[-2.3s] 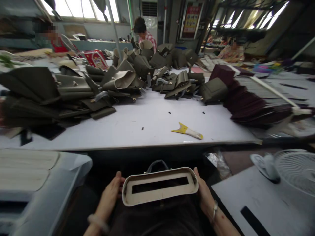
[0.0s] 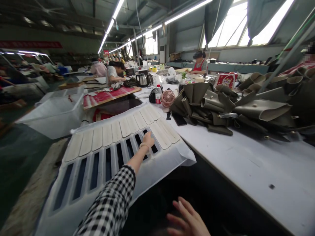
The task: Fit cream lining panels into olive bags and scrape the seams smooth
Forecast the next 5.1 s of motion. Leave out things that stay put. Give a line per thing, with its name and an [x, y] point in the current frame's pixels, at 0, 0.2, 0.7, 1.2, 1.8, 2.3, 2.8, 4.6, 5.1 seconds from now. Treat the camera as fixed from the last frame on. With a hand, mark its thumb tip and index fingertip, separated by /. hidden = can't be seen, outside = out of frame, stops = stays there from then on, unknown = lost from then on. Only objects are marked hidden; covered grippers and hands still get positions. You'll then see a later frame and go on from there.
cream lining panel: [160, 136] [160, 136] [160, 136] [160, 135] [137, 132] [192, 148] outside outside outside
left hand: [155, 136]/[153, 133] [155, 127]/[153, 124] [154, 121]/[153, 120] [154, 129]/[154, 130] [134, 126]/[135, 126] [204, 184]/[202, 171] outside unknown

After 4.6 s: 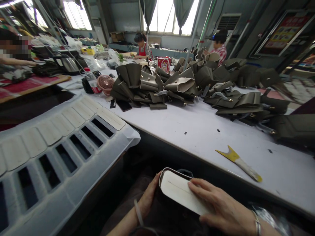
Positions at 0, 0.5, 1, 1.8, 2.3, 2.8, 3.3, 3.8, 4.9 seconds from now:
olive bag with handle: hidden [180, 210] [180, 206] [175, 211] [181, 221] [177, 223] [178, 224] [180, 223] [175, 225]
cream lining panel: [194, 199] [198, 193] [198, 194] [194, 191] [200, 197] [202, 195] [199, 197] [198, 195] [201, 197]
right hand: [202, 217]/[186, 186] [194, 197]/[187, 185] [183, 192]/[176, 188] [170, 189]/[161, 180] [173, 188]/[166, 176] [176, 187]/[168, 175] [173, 188]/[166, 174] stops

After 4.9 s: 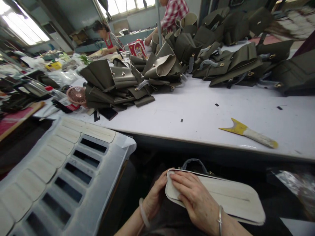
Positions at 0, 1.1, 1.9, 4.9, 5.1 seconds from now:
olive bag with handle: [197, 218] [190, 215] [191, 217] [225, 215] [222, 212]
cream lining panel: [215, 196] [207, 194] [209, 196] [215, 198] [214, 197]
left hand: [166, 178]/[173, 171] [163, 177]/[169, 169] [165, 179]/[171, 170] outside/[272, 222] outside/[273, 219]
right hand: [182, 194]/[168, 182] [178, 194]/[163, 182] [180, 197]/[161, 185] unknown

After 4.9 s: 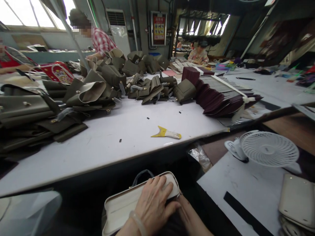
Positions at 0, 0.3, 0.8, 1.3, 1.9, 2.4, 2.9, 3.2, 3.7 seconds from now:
left hand: [180, 206]/[174, 193] [179, 206]/[174, 191] [183, 219]/[179, 191] [166, 185]/[170, 179] [167, 174]/[172, 176] [167, 173]/[172, 176] [167, 174]/[172, 176] [165, 174]/[171, 176] [162, 174]/[169, 175]

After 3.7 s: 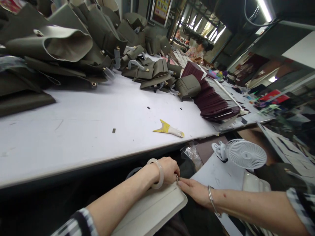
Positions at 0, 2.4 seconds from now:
olive bag with handle: [165, 223] [152, 199]
left hand: [175, 179]/[180, 179] [173, 196]/[173, 181]

